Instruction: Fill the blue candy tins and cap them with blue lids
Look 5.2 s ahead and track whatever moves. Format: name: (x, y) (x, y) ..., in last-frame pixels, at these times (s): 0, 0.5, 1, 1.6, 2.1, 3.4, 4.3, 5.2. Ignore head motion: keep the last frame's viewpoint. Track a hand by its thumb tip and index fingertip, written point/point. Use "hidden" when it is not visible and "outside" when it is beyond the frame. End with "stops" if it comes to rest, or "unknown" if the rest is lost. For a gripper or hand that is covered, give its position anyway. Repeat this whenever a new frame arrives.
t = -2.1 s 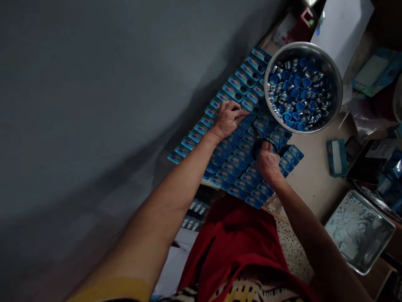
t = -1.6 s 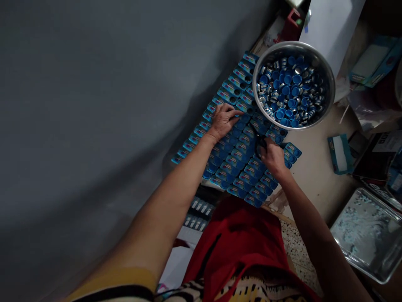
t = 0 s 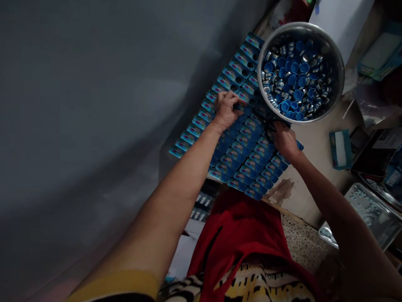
black-handled scissors: (269, 124) (262, 130) (252, 128) (253, 136) (265, 126) (290, 142) (271, 132) (267, 125)
right hand: (275, 132)/(272, 126) (269, 137)/(269, 135) (259, 141)/(257, 135) (255, 142)/(257, 137) (272, 138)/(268, 128) (295, 147)/(294, 142) (275, 139)/(276, 132) (270, 133)/(267, 127)

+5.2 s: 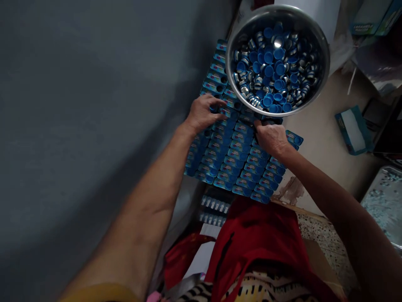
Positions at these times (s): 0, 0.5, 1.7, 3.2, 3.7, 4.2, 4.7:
black-handled scissors: (256, 123) (252, 122) (258, 133) (289, 159) (282, 159) (277, 157) (282, 162)
blue candy blister card: (227, 113) (227, 113) (230, 111) (259, 150) (254, 149) (251, 152) (257, 149)
small blue and silver lid: hidden hidden hidden (262, 141) (256, 140) (252, 142) (257, 139)
left hand: (229, 115)/(227, 106) (233, 114)/(229, 107) (233, 114)/(230, 104) (260, 154)/(255, 150) (258, 154)/(250, 151) (257, 156)/(248, 154) (259, 154)/(253, 152)
right hand: (260, 131)/(257, 125) (258, 131)/(254, 125) (261, 138)/(261, 133) (290, 171)/(292, 168) (283, 171)/(284, 172) (277, 168)/(278, 166) (284, 173)/(286, 171)

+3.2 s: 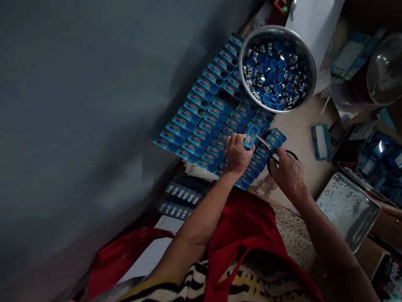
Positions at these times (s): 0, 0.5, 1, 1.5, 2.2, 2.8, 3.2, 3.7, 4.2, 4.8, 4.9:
black-handled scissors: (273, 153) (266, 153) (262, 150) (265, 154) (258, 149) (270, 145) (270, 141) (281, 143) (293, 138) (307, 133) (307, 133)
blue candy blister card: (251, 138) (246, 137) (241, 138) (248, 137) (250, 137) (245, 138) (242, 136) (238, 136) (248, 138) (257, 146) (258, 153)
small blue and silver lid: (253, 132) (249, 130) (244, 131) (250, 129) (251, 130) (248, 131) (246, 130) (242, 129) (254, 135) (264, 148) (264, 157)
left hand: (249, 143)/(246, 138) (247, 143)/(241, 138) (245, 145)/(238, 141) (249, 143)/(244, 140) (249, 143)/(243, 138) (246, 144)/(240, 140) (243, 144)/(238, 137) (243, 143)/(236, 136) (247, 141)/(247, 133) (252, 151)/(261, 142) (253, 155)/(263, 149)
right hand: (274, 159)/(276, 157) (267, 160)/(267, 162) (262, 157)/(263, 156) (268, 161)/(269, 160) (259, 157)/(259, 157) (275, 152)/(275, 152) (276, 149)/(275, 146) (277, 147)/(278, 144) unknown

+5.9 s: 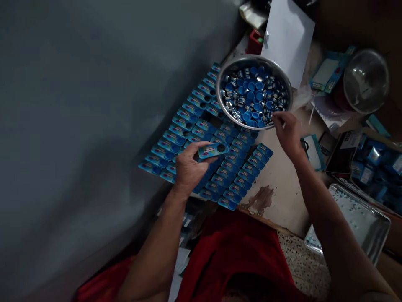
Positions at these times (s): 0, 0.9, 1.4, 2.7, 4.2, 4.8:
small blue and silver lid: hidden hidden hidden hidden (255, 94) (185, 121)
small blue and silver lid: hidden hidden hidden hidden (215, 97) (165, 137)
left hand: (217, 155)/(210, 144) (208, 145)/(209, 139) (210, 149)/(211, 143) (210, 139)/(213, 132) (214, 100)/(214, 99) (166, 139)/(167, 138)
right hand: (274, 120)/(269, 118) (217, 139)/(213, 140) (218, 141)/(213, 128) (241, 133)/(241, 133) (257, 96)/(255, 96) (187, 119)/(186, 119)

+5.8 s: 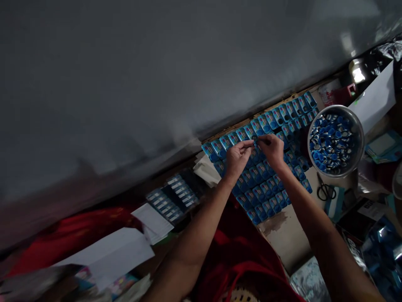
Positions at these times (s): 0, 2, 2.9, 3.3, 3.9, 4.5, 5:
steel bowl of blue lids: (335, 141) (251, 186) (255, 192) stops
handful of blue and silver lids: hidden hidden (252, 173) (261, 184) (259, 187) (285, 121) (289, 127)
small blue and silver lid: hidden hidden hidden hidden (308, 176) (307, 107) (306, 106)
left hand: (249, 145)/(251, 141) (240, 210)/(235, 204) unknown
right hand: (258, 141)/(255, 139) (282, 201)/(277, 197) (254, 175)/(252, 174) (243, 210)/(243, 211) (308, 179)/(304, 170) (311, 106)/(308, 104) (300, 106)/(304, 104)

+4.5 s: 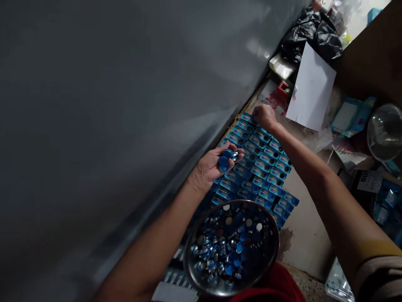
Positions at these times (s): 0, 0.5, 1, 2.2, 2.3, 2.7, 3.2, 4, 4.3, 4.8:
handful of blue and silver lids: (227, 159) (239, 158) (245, 160) (230, 151) (229, 152) (231, 160) (223, 156) (227, 165) (212, 164) (212, 166)
small blue and silver lid: hidden hidden hidden hidden hidden (234, 153) (248, 135) hidden hidden hidden
small blue and silver lid: hidden hidden hidden hidden hidden hidden hidden (235, 153) (245, 141) (241, 141)
left hand: (230, 144)/(232, 147) (245, 146)/(245, 148) (251, 150)/(252, 149) (232, 138)/(235, 137) (230, 138)/(233, 139) (236, 140)/(234, 146) (223, 141)/(225, 144) (227, 148)/(229, 154) (210, 147)/(215, 151) (212, 152)/(212, 152)
right hand: (257, 116)/(253, 115) (249, 119)/(251, 116) (248, 123)/(246, 122) (252, 127)/(252, 121) (252, 128)/(252, 122) (235, 153)/(233, 153) (249, 132)/(246, 131) (238, 151)/(236, 150) (245, 137)/(243, 136) (239, 142)/(239, 138)

